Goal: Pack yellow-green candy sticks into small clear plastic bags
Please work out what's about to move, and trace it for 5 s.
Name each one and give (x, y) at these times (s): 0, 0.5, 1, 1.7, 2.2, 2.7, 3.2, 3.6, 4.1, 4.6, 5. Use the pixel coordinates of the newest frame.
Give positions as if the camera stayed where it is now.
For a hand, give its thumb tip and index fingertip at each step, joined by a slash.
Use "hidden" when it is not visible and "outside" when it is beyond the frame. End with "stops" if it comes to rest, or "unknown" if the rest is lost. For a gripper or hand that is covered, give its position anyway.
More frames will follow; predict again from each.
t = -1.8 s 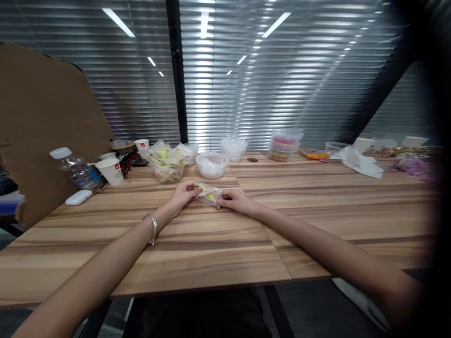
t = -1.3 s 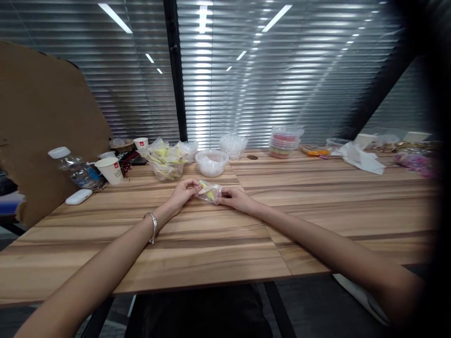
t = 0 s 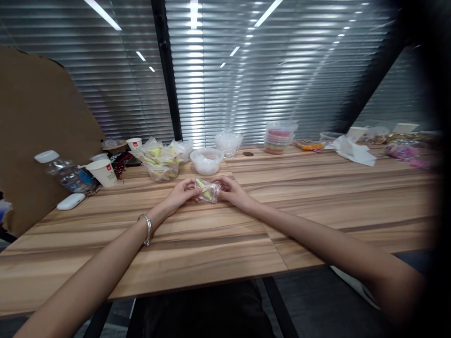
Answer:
small clear plastic bag with yellow-green candy: (206, 191) (207, 191) (202, 185) (206, 196) (204, 196) (205, 196) (205, 192) (206, 196) (202, 198) (210, 190) (210, 191)
left hand: (203, 190)/(203, 184) (204, 192)/(202, 187) (199, 187)/(196, 181) (204, 201)/(206, 188) (203, 197)/(206, 181) (203, 198)/(206, 182) (204, 197)/(206, 182) (203, 195)/(206, 182) (201, 192)/(202, 183) (206, 204)/(212, 189) (202, 199)/(211, 190)
right hand: (216, 192)/(211, 183) (217, 189)/(211, 186) (218, 189)/(214, 180) (214, 191)/(210, 179) (209, 198)/(207, 180) (210, 196)/(208, 179) (214, 187)/(214, 174) (212, 190)/(212, 178) (214, 194)/(208, 181) (214, 192)/(211, 184) (216, 189)/(214, 181)

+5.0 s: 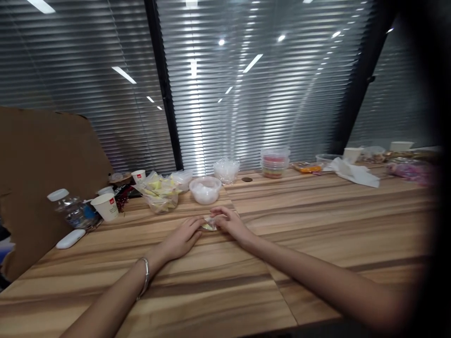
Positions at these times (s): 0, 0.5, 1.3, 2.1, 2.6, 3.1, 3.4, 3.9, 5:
small clear plastic bag with yellow-green candy: (209, 223) (211, 219) (208, 220) (202, 216) (201, 218) (200, 219) (195, 216) (190, 217) (198, 225)
yellow-green candy stick: hidden hidden (268, 195) (268, 195) (236, 194) (236, 195) hidden hidden hidden
left hand: (201, 233)/(210, 222) (201, 230)/(205, 222) (204, 232)/(210, 211) (196, 224)/(201, 210) (195, 223)/(207, 212) (193, 224)/(208, 217) (192, 222)/(199, 209) (196, 221)/(192, 203) (206, 229)/(199, 207)
right hand: (215, 220)/(212, 212) (212, 228)/(208, 209) (215, 219)/(212, 201) (228, 206)/(220, 199) (234, 205)/(229, 196) (236, 203)/(234, 198) (237, 204)/(233, 198) (239, 203)/(237, 200) (209, 222)/(203, 220)

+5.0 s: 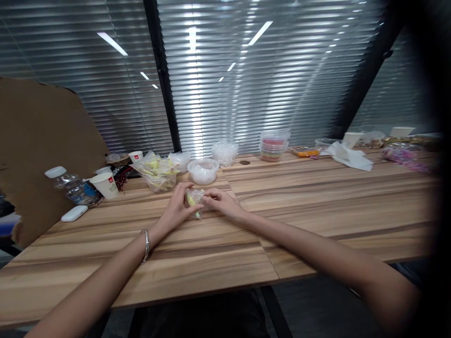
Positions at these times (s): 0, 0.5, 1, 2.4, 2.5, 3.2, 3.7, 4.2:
small clear plastic bag with yellow-green candy: (195, 202) (201, 205) (202, 209) (201, 214) (201, 213) (201, 217) (201, 214) (200, 213)
yellow-green candy stick: hidden (207, 192) (207, 194) (203, 197) (204, 196) (202, 199) (206, 197) (207, 196)
left hand: (202, 205)/(196, 185) (198, 197)/(199, 198) (200, 199)/(197, 202) (200, 199)/(201, 204) (199, 200)/(200, 204) (200, 206)/(199, 211) (199, 201)/(198, 208) (197, 200)/(196, 207)
right hand: (205, 199)/(200, 198) (209, 196)/(209, 199) (209, 199)/(210, 202) (205, 200)/(206, 205) (205, 199)/(208, 205) (204, 204)/(208, 209) (205, 200)/(210, 205) (207, 198)/(211, 203)

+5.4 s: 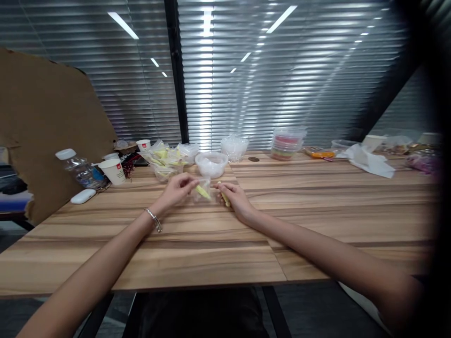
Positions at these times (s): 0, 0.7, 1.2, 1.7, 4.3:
small clear plastic bag with yellow-green candy: (202, 191) (157, 163) (158, 160) (167, 162) hidden
yellow-green candy stick: (225, 198) (229, 198) (229, 198) (227, 193) (190, 185)
left hand: (199, 182)/(199, 184) (155, 162)/(157, 157) (157, 165)/(160, 160) (164, 172)/(174, 166) (158, 173)/(169, 168)
right hand: (220, 186)/(216, 188) (224, 189)/(221, 184) (223, 190)/(221, 185) (221, 184)/(218, 179) (193, 184)/(184, 188)

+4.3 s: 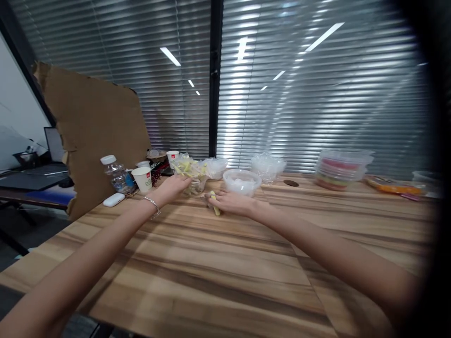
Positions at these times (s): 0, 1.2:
yellow-green candy stick: (215, 204) (230, 170)
left hand: (183, 185)/(194, 181) (209, 173)/(212, 165)
right hand: (219, 203)/(208, 205) (229, 175)/(229, 170)

